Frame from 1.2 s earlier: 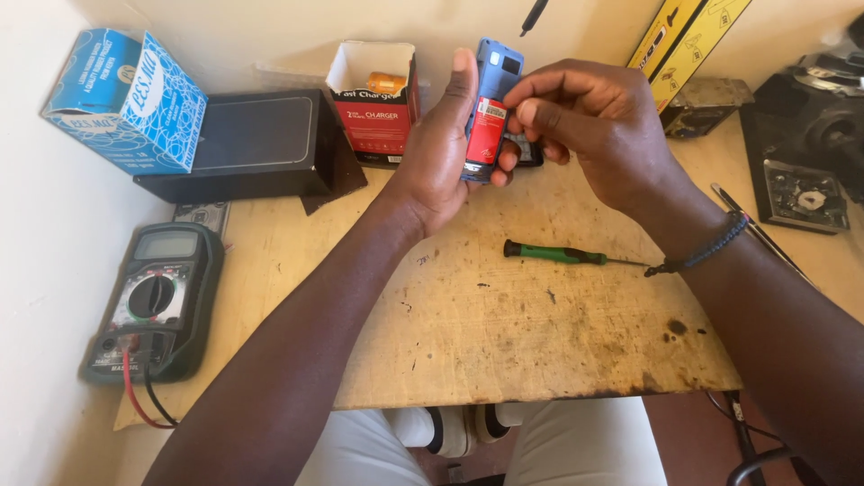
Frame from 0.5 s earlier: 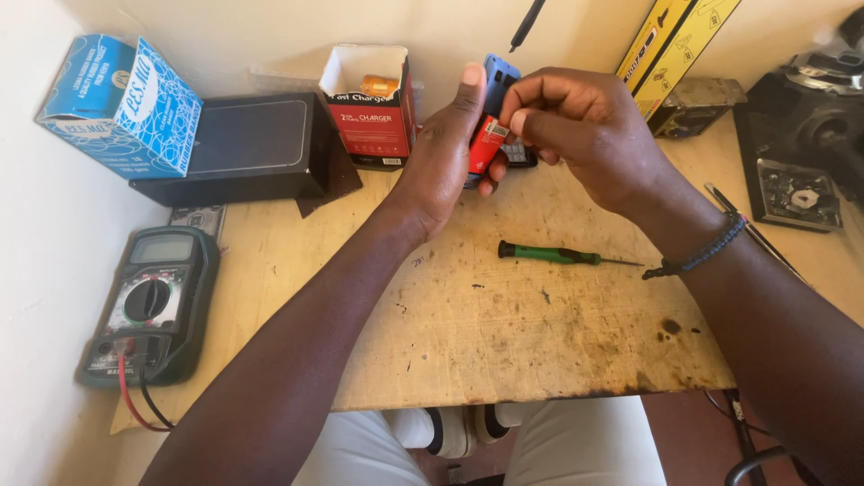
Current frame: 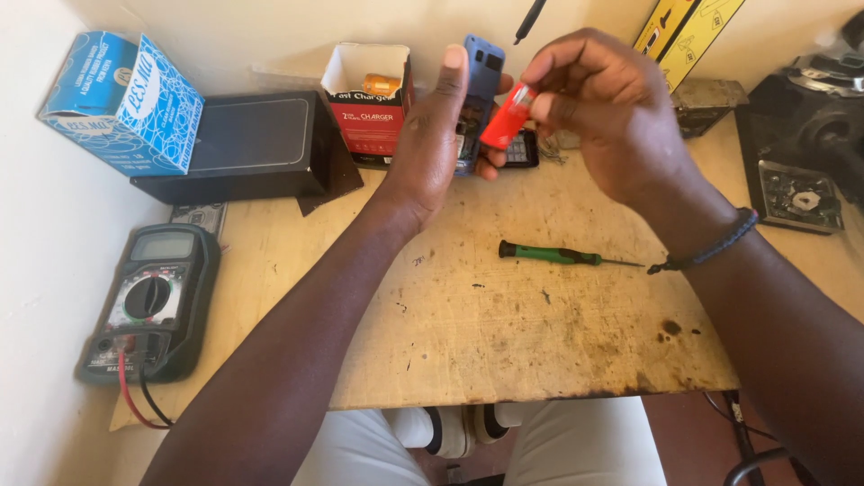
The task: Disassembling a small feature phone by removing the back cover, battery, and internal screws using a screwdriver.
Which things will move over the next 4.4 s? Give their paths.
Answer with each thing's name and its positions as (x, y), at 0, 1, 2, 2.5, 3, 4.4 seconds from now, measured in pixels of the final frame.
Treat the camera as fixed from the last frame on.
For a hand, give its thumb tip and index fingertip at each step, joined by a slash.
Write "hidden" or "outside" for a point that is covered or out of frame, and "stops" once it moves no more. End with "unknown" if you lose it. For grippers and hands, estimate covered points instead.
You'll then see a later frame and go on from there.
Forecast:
blue feature phone: (475, 108) (466, 103) (509, 104) (482, 122) (489, 138) (493, 131)
red phone battery: (509, 116) (588, 175) stops
green and black screwdriver: (562, 255) (562, 255) (562, 255) (562, 255) (562, 255) (612, 96)
left hand: (449, 55)/(518, 91) (429, 52)/(505, 67) (497, 80)/(518, 74) (467, 77)/(505, 126) (470, 82)/(466, 156) (490, 67)/(502, 135)
right hand: (530, 107)/(534, 80) (509, 126)/(511, 124) (508, 129)/(530, 140) (504, 119)/(502, 147) (523, 116)/(521, 162) (592, 88)/(589, 67)

